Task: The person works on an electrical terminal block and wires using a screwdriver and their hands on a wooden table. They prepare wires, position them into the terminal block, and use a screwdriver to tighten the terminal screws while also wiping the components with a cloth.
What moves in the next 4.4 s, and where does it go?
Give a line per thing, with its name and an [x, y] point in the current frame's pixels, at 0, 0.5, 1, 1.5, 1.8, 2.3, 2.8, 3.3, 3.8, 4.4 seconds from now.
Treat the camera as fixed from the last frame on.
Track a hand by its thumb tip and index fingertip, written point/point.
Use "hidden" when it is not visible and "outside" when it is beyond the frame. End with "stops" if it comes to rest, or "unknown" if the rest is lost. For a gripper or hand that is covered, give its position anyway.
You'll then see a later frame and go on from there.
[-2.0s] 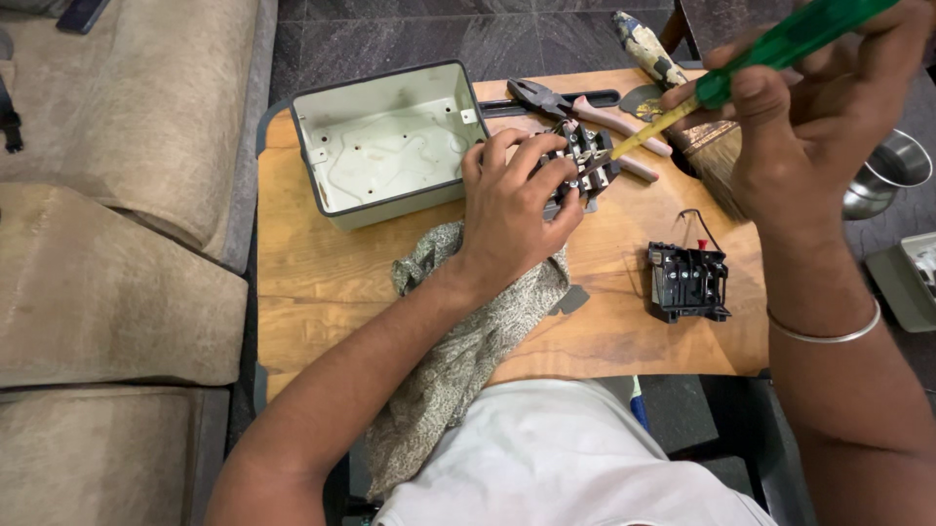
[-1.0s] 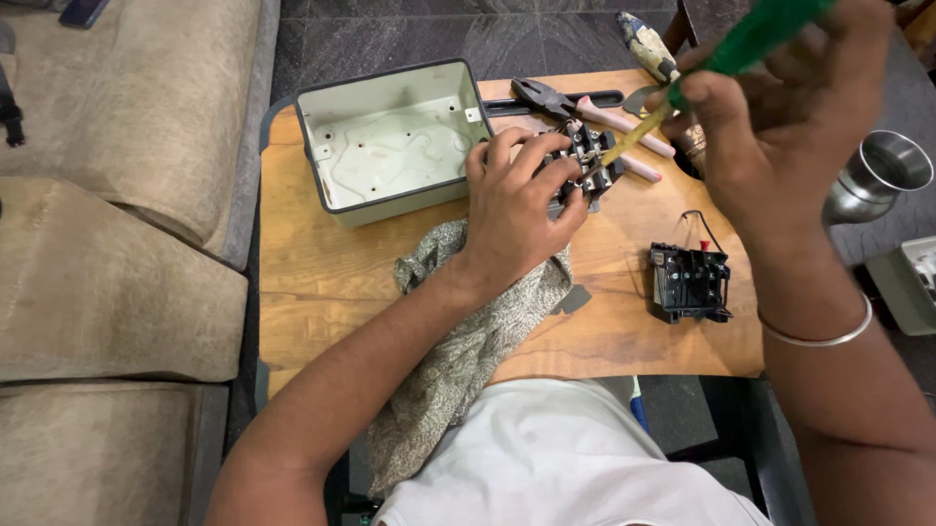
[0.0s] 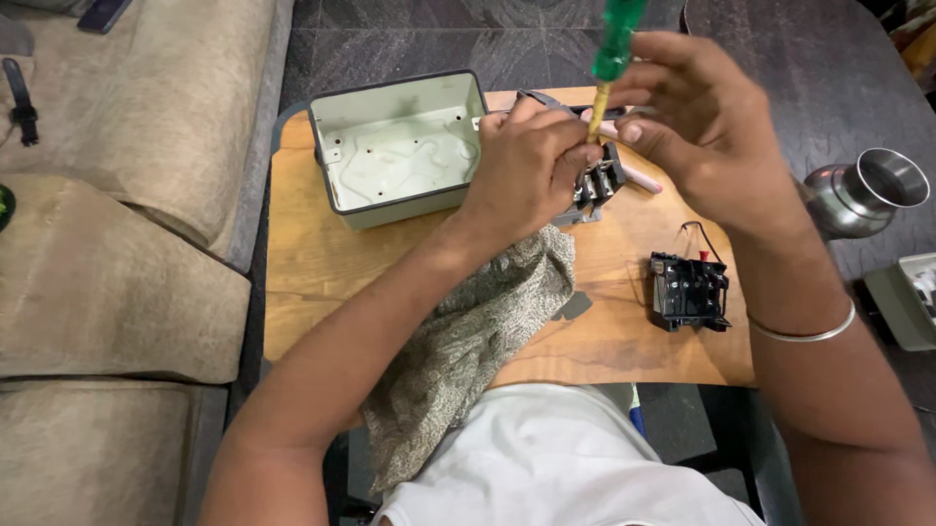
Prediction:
green-handled screwdriver: [608, 67] [657, 79] [649, 82] [632, 86] [633, 87] [630, 87] [640, 91] [633, 91] [633, 100] [642, 79]
left hand: [598, 151]/[593, 148] [614, 158]/[615, 142] [611, 163]/[614, 148] [606, 157]/[606, 143] [606, 160]/[609, 138] [601, 159]/[605, 151] [605, 166]/[604, 147] [609, 162]/[606, 147] [615, 170]/[609, 155] [595, 214]/[576, 130]
right hand: [623, 124]/[636, 41] [594, 120]/[637, 85] [601, 110]/[617, 81] [619, 139]/[613, 110] [584, 131]/[615, 90] [620, 140]/[619, 107] [587, 123]/[612, 99] [595, 139]/[618, 100] [603, 132]/[606, 44] outside/[684, 87]

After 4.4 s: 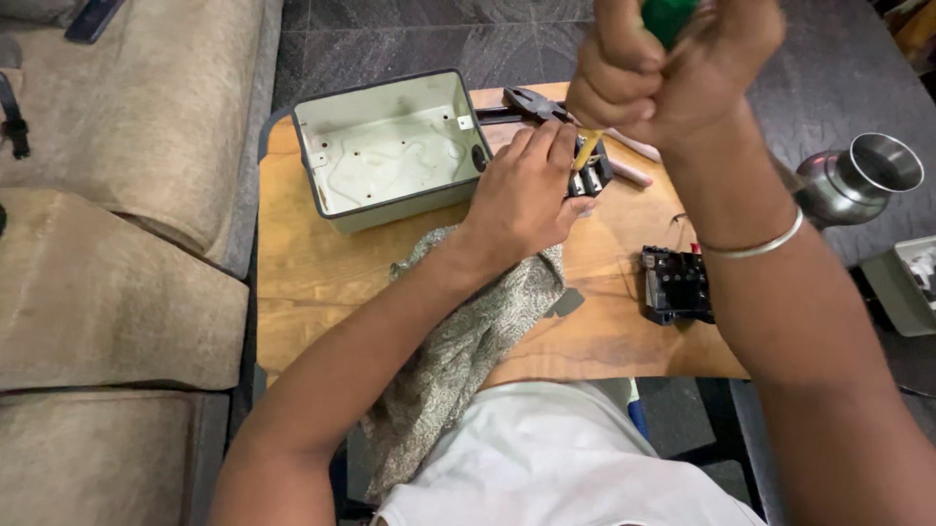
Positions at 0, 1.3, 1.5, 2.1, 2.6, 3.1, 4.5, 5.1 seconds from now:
green-handled screwdriver: [629, 76] [712, 122] [557, 217] [538, 146] [532, 114] [510, 129] [511, 163] [641, 169]
grey-green open enclosure box: [390, 149] [389, 141] [376, 160] [394, 177] [393, 176] [394, 173] [388, 163] [360, 164]
black terminal block with metal contacts: [584, 169] [529, 180] stops
left hand: [590, 212]/[568, 128] [464, 232]/[426, 143] [385, 243]/[376, 206] [373, 270]/[372, 243] [375, 271]/[372, 242] [373, 267]/[371, 242] [362, 268]/[372, 236] [370, 249]/[358, 223]
right hand: outside/[672, 83] [638, 184]/[647, 169] [519, 240]/[517, 215] [443, 196]/[427, 179] [456, 185]/[429, 176] [447, 200]/[454, 201] [490, 191]/[455, 174] [588, 191]/[568, 182]

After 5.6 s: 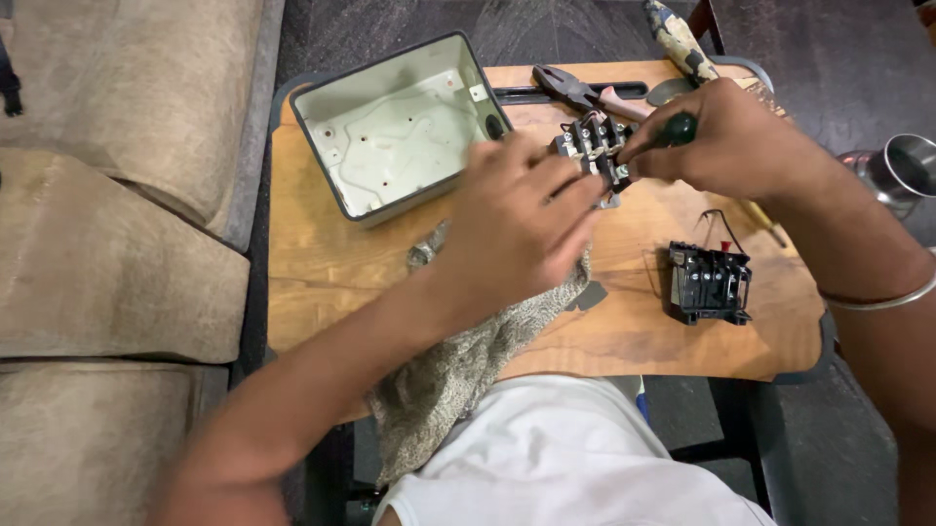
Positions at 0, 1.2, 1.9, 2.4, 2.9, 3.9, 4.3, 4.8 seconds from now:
green-handled screwdriver: [708, 161] [670, 164] [771, 135] [765, 139] [831, 95] [749, 76] [718, 73] [724, 61]
black terminal block with metal contacts: [591, 155] [613, 152] [609, 147] [617, 156] [627, 153] [639, 158] [653, 178] [653, 178]
left hand: [594, 216]/[596, 184] [606, 181]/[603, 178] [604, 190]/[601, 185] [620, 193]/[612, 182] [639, 187]/[626, 165] [672, 179]/[647, 136] [662, 148]/[668, 133] [672, 132]/[684, 127]
right hand: [638, 172]/[629, 157] [636, 179]/[634, 162] [654, 176]/[653, 158] [648, 178]/[638, 166] [802, 107]/[796, 82] [740, 56]/[772, 32] [756, 90]/outside [700, 71]/outside

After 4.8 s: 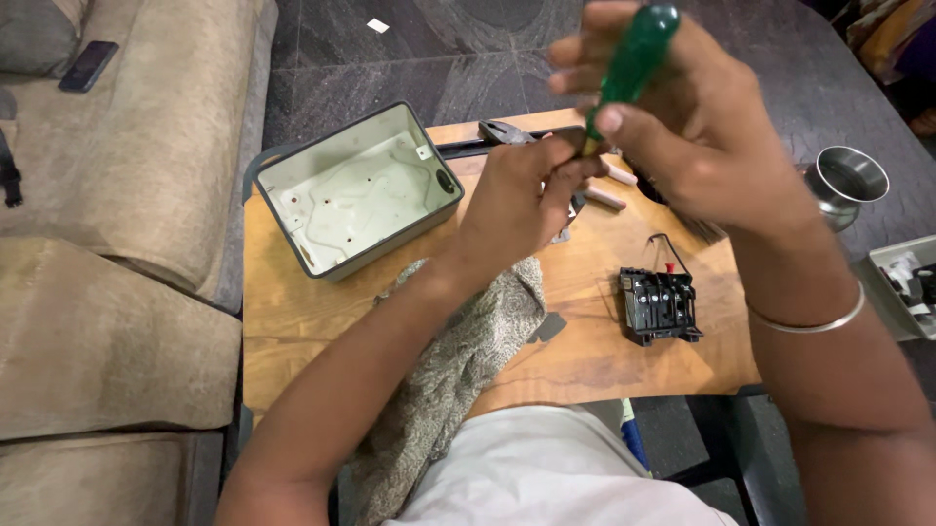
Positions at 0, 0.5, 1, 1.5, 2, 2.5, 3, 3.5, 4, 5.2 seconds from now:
green-handled screwdriver: [616, 96] [624, 87] [623, 83] [620, 79] [617, 74] [613, 85] [623, 94] [621, 91] [618, 83] [611, 87]
left hand: [592, 160]/[603, 154] [610, 152]/[616, 148] [601, 167]/[607, 157] [607, 156]/[598, 150] [596, 150]/[595, 144] stops
right hand: [582, 111]/[614, 30] [589, 102]/[593, 37] [590, 110]/[585, 58] [579, 98]/[614, 48] [588, 93]/[623, 42] [597, 97]/[602, 36] [595, 104]/[611, 36] [606, 114]/[601, 57] [588, 103]/[605, 50] [594, 96]/outside

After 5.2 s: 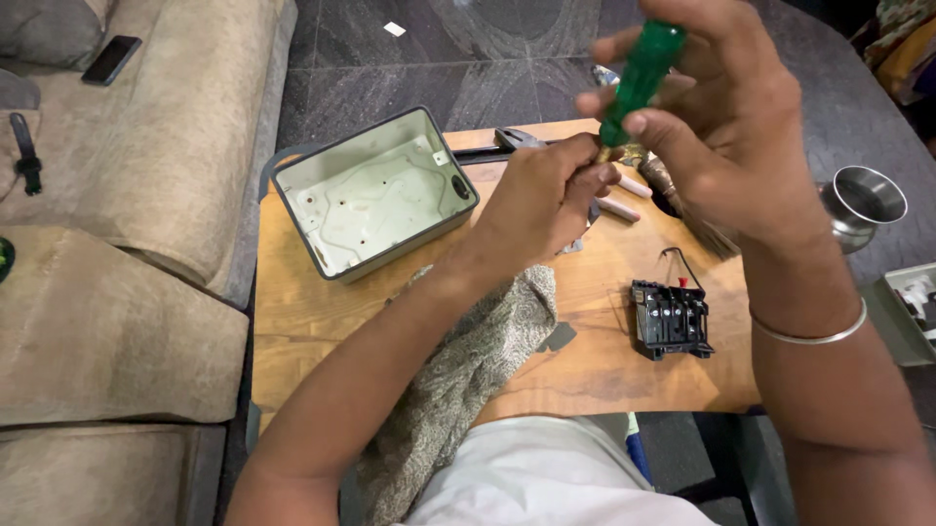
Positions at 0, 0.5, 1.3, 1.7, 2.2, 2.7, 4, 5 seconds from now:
green-handled screwdriver: [627, 105] [633, 98] [627, 128] [635, 123] [621, 115] [673, 106] [520, 253] [519, 251]
grey-green open enclosure box: [376, 193] [376, 193] [376, 193] [376, 193] [376, 193] [376, 193] [392, 215] [383, 210]
black terminal block with metal contacts: [584, 219] [584, 219] [584, 219] [560, 207] stops
left hand: [612, 168]/[607, 168] [612, 173]/[596, 167] [591, 263]/[573, 138] [552, 247]/[544, 159] [553, 252]/[544, 154] [550, 272]/[539, 155] [347, 262]/[344, 234] [376, 245]/[382, 240]
right hand: [612, 114]/[660, 19] [594, 119]/[654, 15] [619, 131]/[677, 48] [632, 98]/[694, 45] [603, 128]/[651, 53] [671, 98]/outside [476, 280]/[458, 261] [467, 276]/[452, 260]

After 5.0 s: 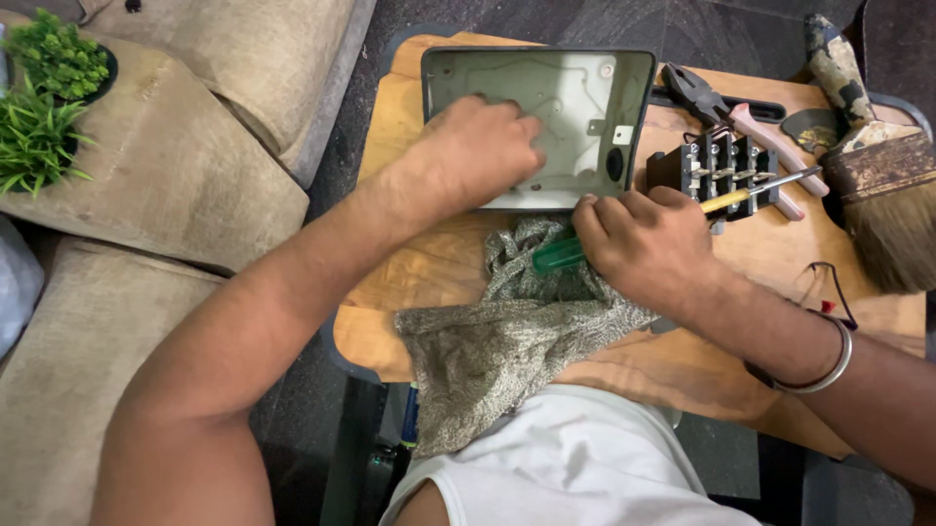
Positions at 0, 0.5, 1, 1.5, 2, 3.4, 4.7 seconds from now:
green-handled screwdriver: [679, 215] [679, 216] [673, 218] [672, 216] [667, 218] [664, 228] [656, 209]
left hand: [505, 168]/[512, 164] [474, 146]/[502, 149] [481, 177]/[491, 182] [486, 178]/[493, 187] [478, 177]/[481, 174] [475, 186]/[469, 190] [456, 173]/[461, 173]
right hand: [604, 228]/[594, 205] [604, 231]/[602, 219] [602, 234]/[602, 227] [602, 237]/[598, 225] [596, 238]/[595, 226] [591, 242]/[593, 236] [590, 252]/[590, 218]

